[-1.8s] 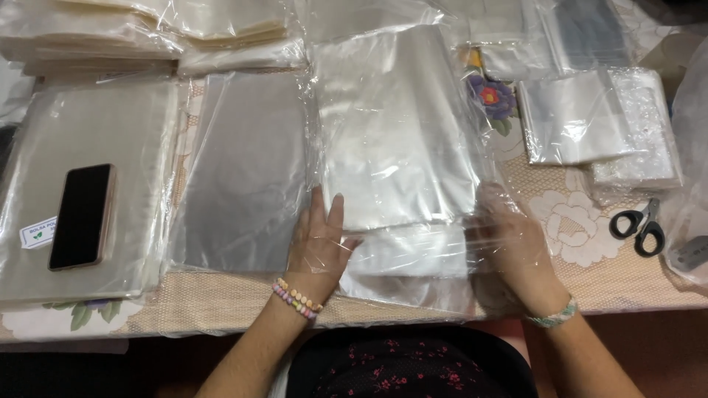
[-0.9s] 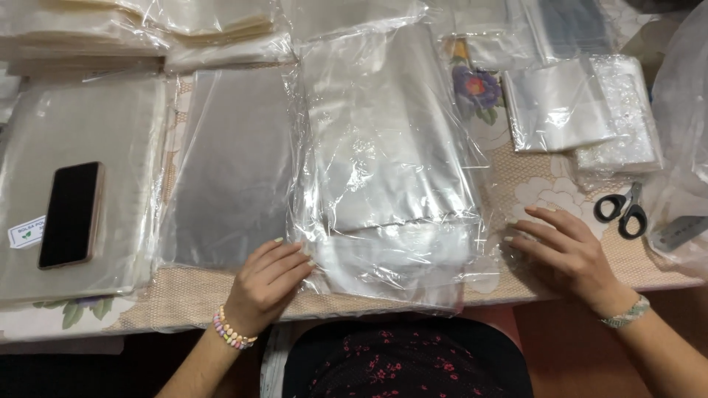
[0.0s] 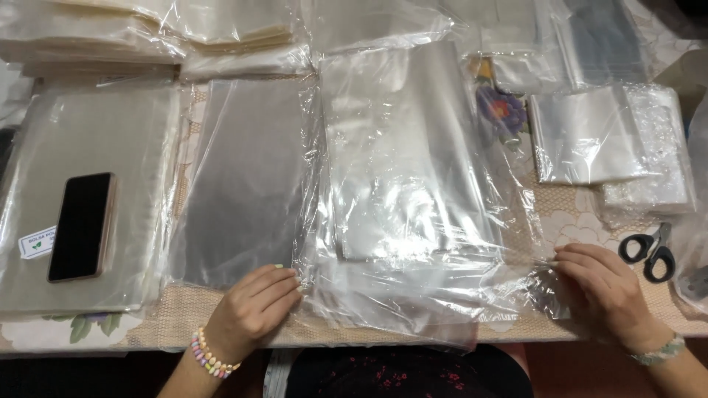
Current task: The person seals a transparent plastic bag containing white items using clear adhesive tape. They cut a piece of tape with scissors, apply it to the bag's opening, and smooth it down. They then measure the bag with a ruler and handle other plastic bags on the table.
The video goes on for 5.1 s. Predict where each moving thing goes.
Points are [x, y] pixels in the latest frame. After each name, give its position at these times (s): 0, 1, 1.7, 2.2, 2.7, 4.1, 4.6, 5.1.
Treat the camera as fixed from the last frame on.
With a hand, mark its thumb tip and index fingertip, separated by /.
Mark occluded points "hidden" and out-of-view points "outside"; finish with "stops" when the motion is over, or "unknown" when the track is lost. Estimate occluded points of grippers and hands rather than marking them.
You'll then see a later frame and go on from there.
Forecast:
clear plastic bag holding a stack of bags: [407, 182] [408, 164] [405, 165] [399, 157] [400, 158] [404, 150] [418, 154] [419, 176]
roll of clear tape: hidden hidden hidden hidden hidden [690, 65] [690, 65] [660, 29]
left hand: [303, 299]/[302, 293] [284, 247]/[295, 249] [311, 226]/[293, 216] [432, 221]/[391, 177] [419, 219]/[378, 175] [369, 81]/[334, 64] [341, 73]/[301, 69] [387, 24]/outside
right hand: [555, 276]/[556, 263] [540, 222]/[531, 217] [516, 211]/[524, 237] [473, 172]/[478, 146] [400, 181]/[415, 147] [414, 65]/[446, 48] [441, 66]/[469, 50] [677, 57]/[669, 59]

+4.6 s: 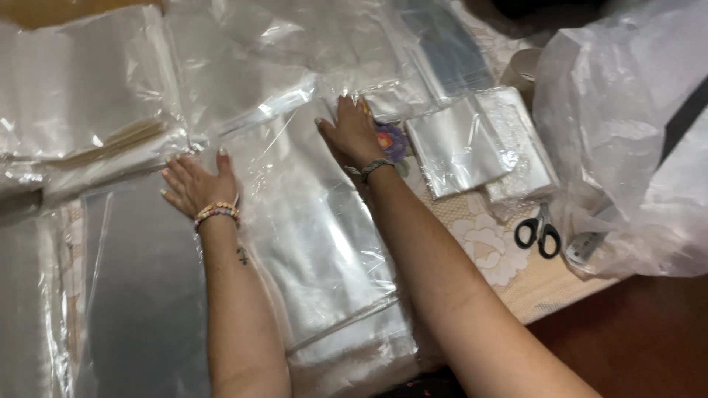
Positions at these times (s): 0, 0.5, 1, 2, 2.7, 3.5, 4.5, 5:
clear plastic bag holding a stack of bags: [315, 221] [319, 250] stops
roll of clear tape: [522, 72] [480, 60] [412, 42] [258, 176] [299, 180] [273, 170] [258, 199] [258, 200]
left hand: [223, 154]/[182, 159] [234, 121]/[137, 98] [378, 178]/[319, 95] [253, 248]/[197, 149] [272, 246]/[210, 136] [241, 173]/[248, 203] [191, 192]/[177, 146] [195, 189]/[190, 146]
right hand: [318, 122]/[341, 98] [515, 59]/[511, 60] [436, 55]/[435, 13] [287, 244]/[294, 195] [309, 223]/[342, 161] [258, 238]/[308, 188] [270, 250]/[280, 181] [268, 267]/[287, 175]

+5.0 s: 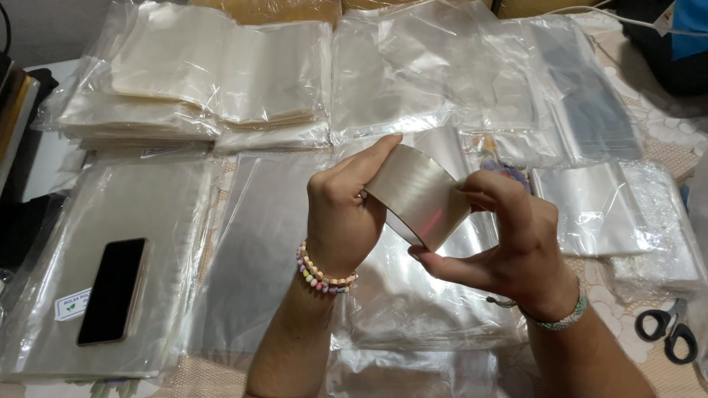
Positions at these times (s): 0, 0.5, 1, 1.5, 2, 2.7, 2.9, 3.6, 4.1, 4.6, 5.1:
roll of clear tape: [418, 196] [424, 200] [424, 202] [425, 202] [424, 203] [426, 206] [429, 206] [428, 207] [433, 173] [430, 165] [476, 169]
left hand: [376, 171]/[395, 136] [381, 180]/[404, 143] [387, 173]/[403, 141] [390, 173]/[404, 141] [390, 173]/[404, 142] [374, 189]/[398, 147] [376, 189]/[403, 147] [381, 185]/[404, 146] [397, 168]/[358, 105] [441, 203]/[415, 215] [467, 223]/[457, 227]
right hand: [411, 254]/[470, 180] [419, 251]/[470, 182] [414, 257]/[470, 184] [415, 257]/[476, 199] [413, 258]/[473, 198] [423, 255]/[469, 190] [424, 257]/[471, 194] [421, 261]/[477, 198] [433, 248]/[472, 181] [466, 184]/[486, 159] [503, 182]/[507, 186]

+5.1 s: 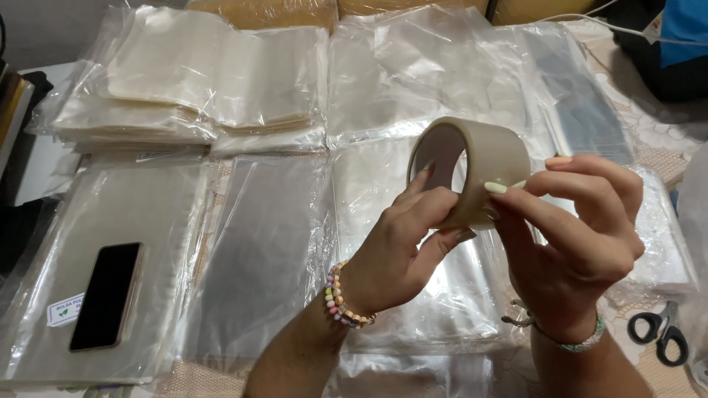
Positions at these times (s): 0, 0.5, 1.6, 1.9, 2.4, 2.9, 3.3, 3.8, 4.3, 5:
roll of clear tape: [468, 174] [461, 174] [460, 177] [458, 178] [452, 179] [452, 178] [432, 179] [467, 167] [464, 162] [457, 167]
left hand: [460, 227]/[450, 230] [449, 228]/[458, 226] [459, 233]/[456, 229] [459, 233]/[454, 230] [458, 231]/[451, 233] [457, 232]/[449, 232] [417, 219]/[436, 230] [445, 223]/[445, 191] [392, 174]/[385, 143] [370, 167]/[383, 172]
right hand: [495, 186]/[498, 191] [498, 201]/[506, 211] [497, 214]/[502, 215] [498, 212]/[499, 212] [497, 208]/[493, 210] [496, 209]/[500, 208] [482, 204]/[485, 204] [477, 259]/[485, 173] [459, 200]/[470, 229] [446, 207]/[450, 220]

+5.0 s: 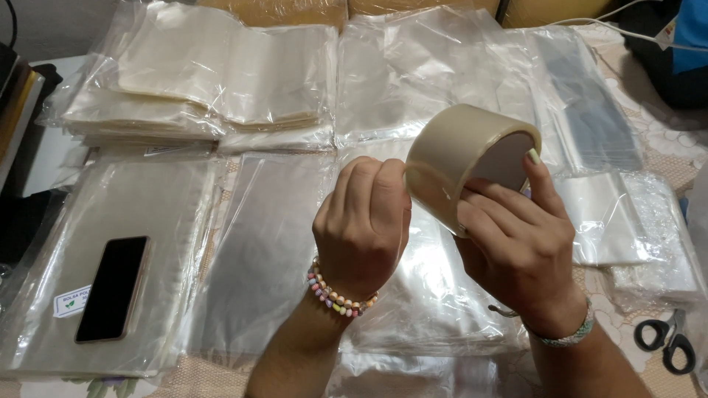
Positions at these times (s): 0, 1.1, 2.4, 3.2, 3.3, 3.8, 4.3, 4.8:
roll of clear tape: [472, 168] [470, 177] [448, 183] [449, 201] [447, 199] [436, 207] [431, 235] [449, 232]
left hand: [384, 166]/[397, 171] [406, 168]/[401, 154] [386, 173]/[407, 170] [402, 170]/[416, 172] [400, 167]/[410, 178] [394, 172]/[400, 175] [427, 178]/[428, 186] [447, 208]/[458, 202]
right hand: [459, 208]/[462, 222] [430, 216]/[461, 234] [428, 226]/[472, 237] [419, 234]/[475, 246] [419, 232]/[470, 244] [423, 215]/[442, 229] [463, 184]/[474, 185] [460, 199]/[467, 201]

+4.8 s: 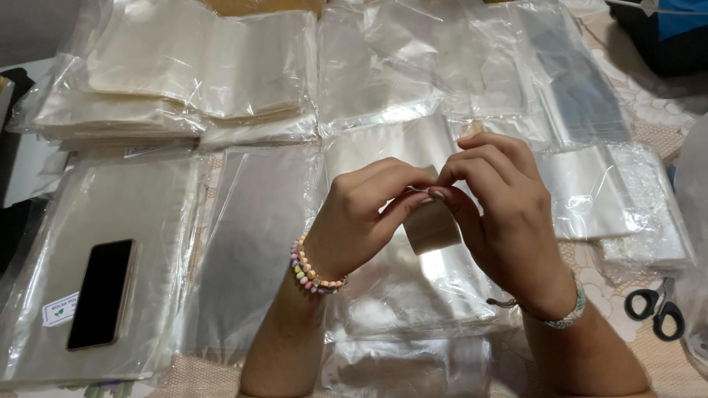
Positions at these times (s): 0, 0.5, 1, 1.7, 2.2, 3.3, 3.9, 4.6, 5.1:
roll of clear tape: [429, 216] [404, 228] [418, 254] [394, 256] [402, 262] [409, 265] [418, 260] [417, 252] [423, 242]
black-handled scissors: [658, 306] [658, 306] [660, 304] [655, 362] [498, 277] [484, 255] [482, 245] [531, 236] [462, 246]
cut piece of clear tape: hidden hidden hidden hidden hidden hidden [482, 183] [454, 152] [425, 122]
left hand: [426, 191]/[436, 184] [402, 205]/[409, 204] [409, 221]/[407, 225] [411, 222]/[406, 226] [429, 227]/[421, 229] [434, 223]/[426, 227] [440, 242]/[475, 185] [443, 229]/[453, 154] [435, 207]/[422, 128]
right hand: [439, 181]/[446, 182] [641, 223]/[664, 207] [631, 301]/[664, 297] [644, 383]/[656, 357] [496, 329]/[499, 282] [490, 295]/[482, 259] [483, 274]/[498, 262] [501, 255]/[517, 253] [418, 256]/[448, 249]

